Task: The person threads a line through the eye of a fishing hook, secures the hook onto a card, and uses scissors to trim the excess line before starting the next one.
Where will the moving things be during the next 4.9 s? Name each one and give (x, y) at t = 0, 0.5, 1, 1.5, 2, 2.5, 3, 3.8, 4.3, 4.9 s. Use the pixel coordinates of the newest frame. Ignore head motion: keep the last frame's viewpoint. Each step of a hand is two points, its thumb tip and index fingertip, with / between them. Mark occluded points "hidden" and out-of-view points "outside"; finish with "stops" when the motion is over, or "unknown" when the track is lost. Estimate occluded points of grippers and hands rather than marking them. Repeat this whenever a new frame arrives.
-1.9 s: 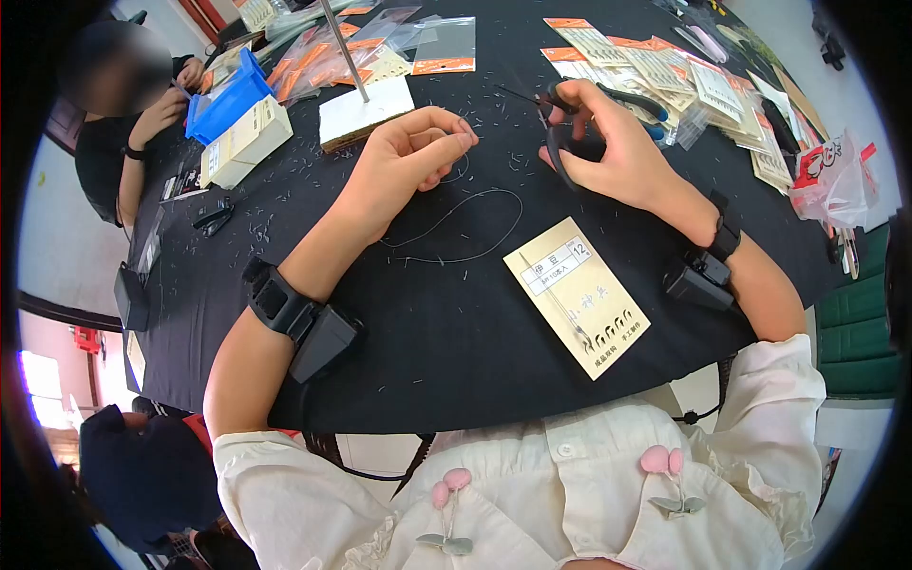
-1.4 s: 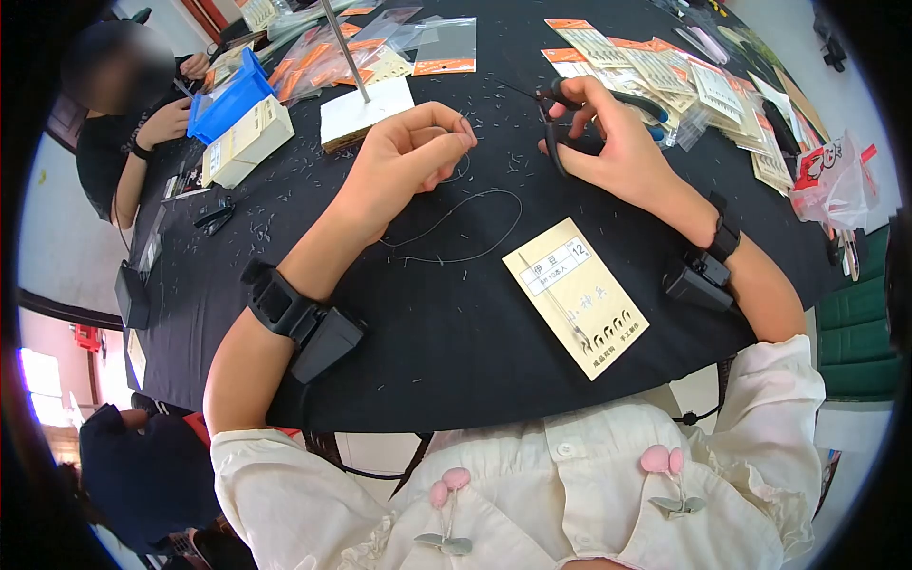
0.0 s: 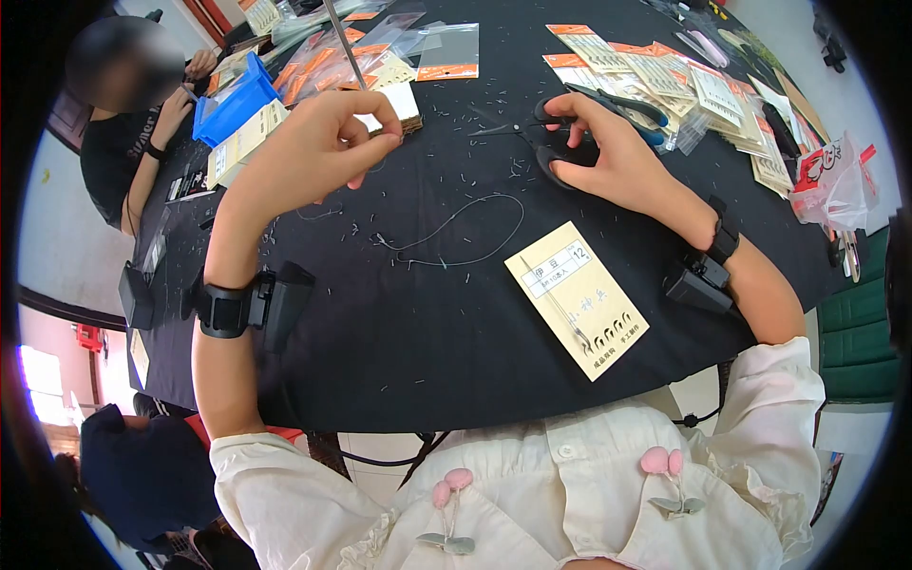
black scissors: (530, 131) (527, 134) (538, 154) (562, 171) stops
fishing hook with line: (396, 137) (356, 60) (308, 14) outside hidden hidden hidden hidden hidden hidden
left hand: (399, 137)/(392, 139) (345, 63)/(356, 67) (279, 20)/(311, 17) outside unknown
right hand: (554, 165)/(551, 112) (557, 164)/(566, 140) (575, 165)/(575, 154) (557, 153)/(556, 145) (460, 99)/(454, 87) outside outside outside outside outside

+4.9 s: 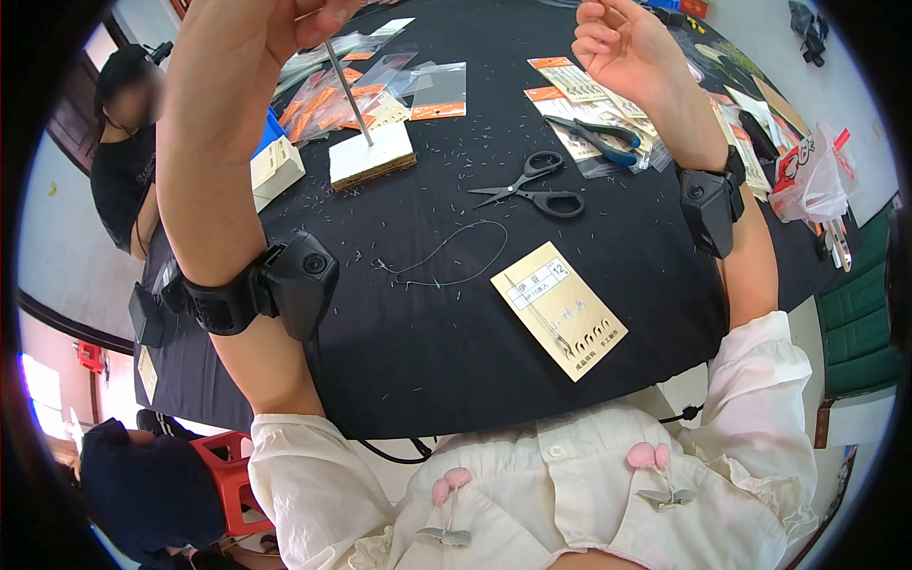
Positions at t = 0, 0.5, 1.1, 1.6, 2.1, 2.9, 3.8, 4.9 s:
fishing hook with line: hidden hidden hidden hidden hidden (497, 30) (491, 41) (475, 47)
right hand: outside outside outside outside outside (511, 31)/(490, 92) (510, 44)/(494, 101) (497, 58)/(479, 83)

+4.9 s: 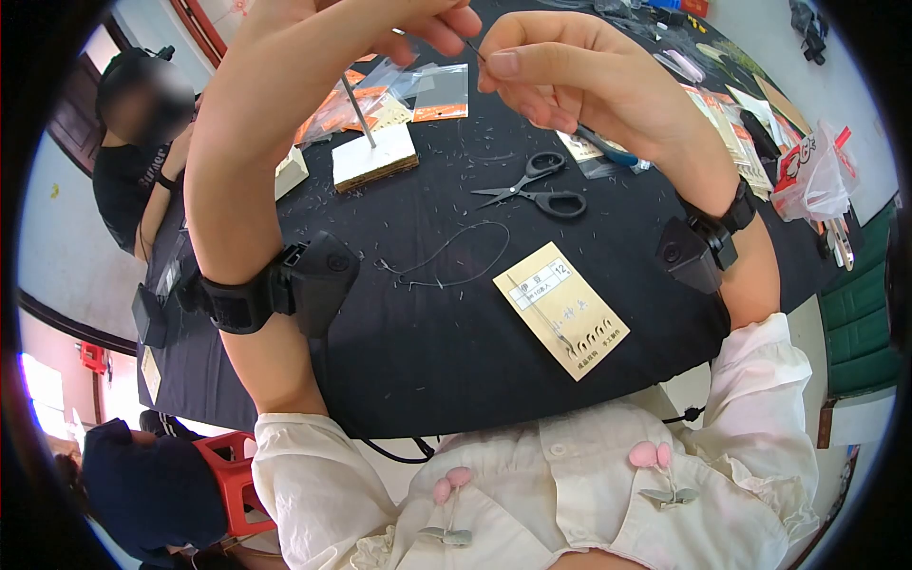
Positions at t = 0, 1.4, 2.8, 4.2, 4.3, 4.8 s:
fishing hook with line: (476, 50) (491, 10) (485, 18) (502, 19) (500, 17) (493, 21)
left hand: outside/(447, 3) (473, 15)/(466, 11) (474, 36)/(467, 37) (479, 34)/(474, 31) (475, 31)/(471, 26) (467, 16)/(463, 8)
right hand: (497, 61)/(480, 86) (504, 27)/(505, 22) (509, 35)/(497, 3) (514, 30)/(512, 20) (515, 30)/(511, 19) (510, 37)/(507, 27)

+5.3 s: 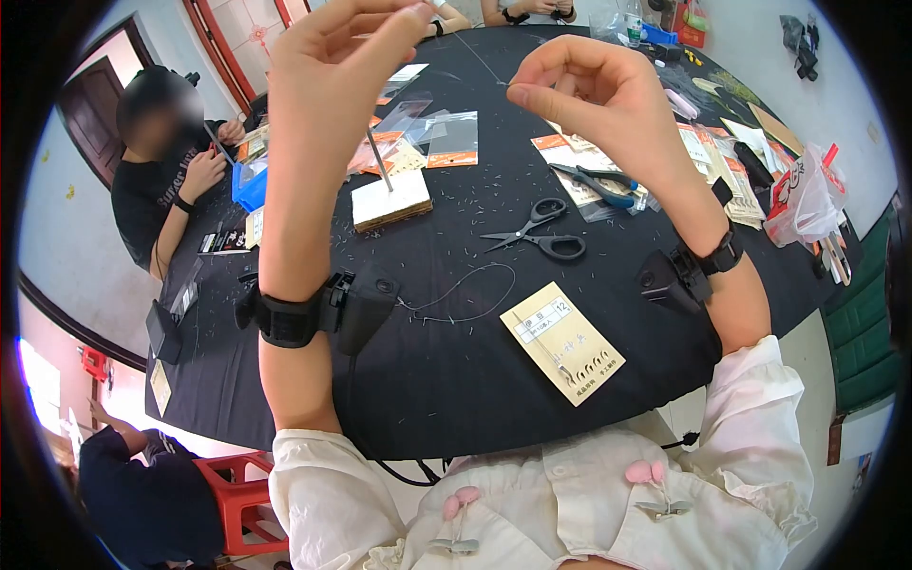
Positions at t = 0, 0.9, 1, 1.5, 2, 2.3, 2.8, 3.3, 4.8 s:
left hand: (408, 19)/(409, 10) (204, 29)/(218, 11) (184, 34)/(196, 20) (117, 84)/(125, 78) (181, 41)/(194, 27) (408, 56)/(412, 51) (481, 99)/(477, 91) (473, 96)/(476, 89) (486, 96)/(490, 91)

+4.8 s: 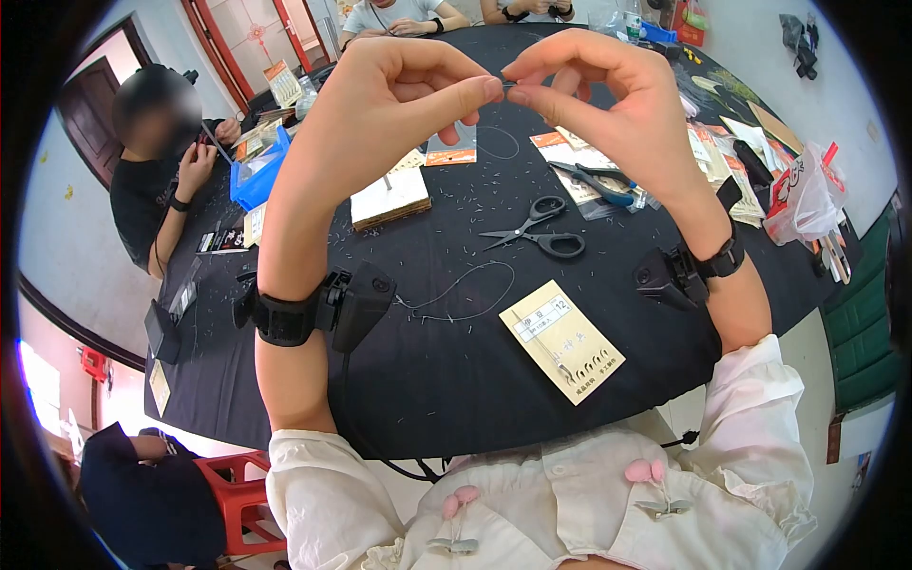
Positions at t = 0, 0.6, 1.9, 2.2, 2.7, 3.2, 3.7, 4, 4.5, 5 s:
fishing hook with line: (506, 84) (504, 79) (502, 84) (503, 86) (501, 87) (509, 87) (517, 77) (531, 62) (544, 49) (546, 48)
left hand: (486, 94)/(489, 89) (478, 84)/(482, 80) (480, 97)/(487, 96) (484, 98)/(484, 97) (479, 104)/(481, 101) (488, 88)/(504, 74) (462, 91)/(469, 106) (384, 79)/(396, 90) (306, 66)/(321, 80) (304, 76)/(312, 87)
right hand: (526, 95)/(513, 78) (522, 95)/(525, 84) (522, 97)/(518, 82) (522, 102)/(518, 86) (524, 100)/(527, 92) (526, 101)/(525, 91) (535, 86)/(535, 81) (551, 75)/(552, 72) (563, 59)/(567, 57) (565, 59)/(567, 57)

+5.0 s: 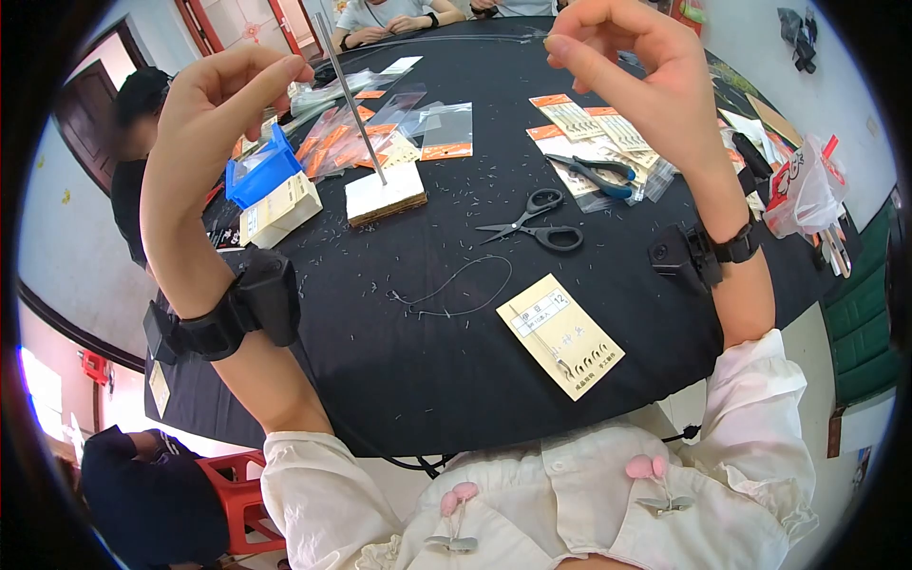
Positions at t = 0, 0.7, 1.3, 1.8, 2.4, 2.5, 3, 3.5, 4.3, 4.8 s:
cream hook card: (560, 335) (560, 335) (560, 335) (555, 334) (549, 296) (542, 281) (524, 248) (512, 261) (506, 265) (505, 310)
fishing hook with line: (540, 37) (540, 228) (523, 278) (460, 237) (472, 247) (477, 251) (509, 268) (533, 289) (535, 287) (511, 258)
left hand: (294, 71)/(302, 82) (541, 239)/(540, 244) (511, 276)/(512, 281) (450, 234)/(453, 238) (460, 244)/(460, 247) (464, 251)/(464, 253) (488, 278)/(485, 270) (508, 297)/(509, 286) (511, 294)/(511, 287) (486, 271)/(485, 264)
right hand: (559, 48)/(562, 46) (556, 236)/(558, 228) (542, 281)/(546, 274) (546, 360)/(572, 264) (576, 345)/(558, 252) (572, 323)/(553, 229) (553, 286)/(526, 196) (535, 296)/(516, 201) (530, 306)/(501, 224) (536, 328)/(509, 268)

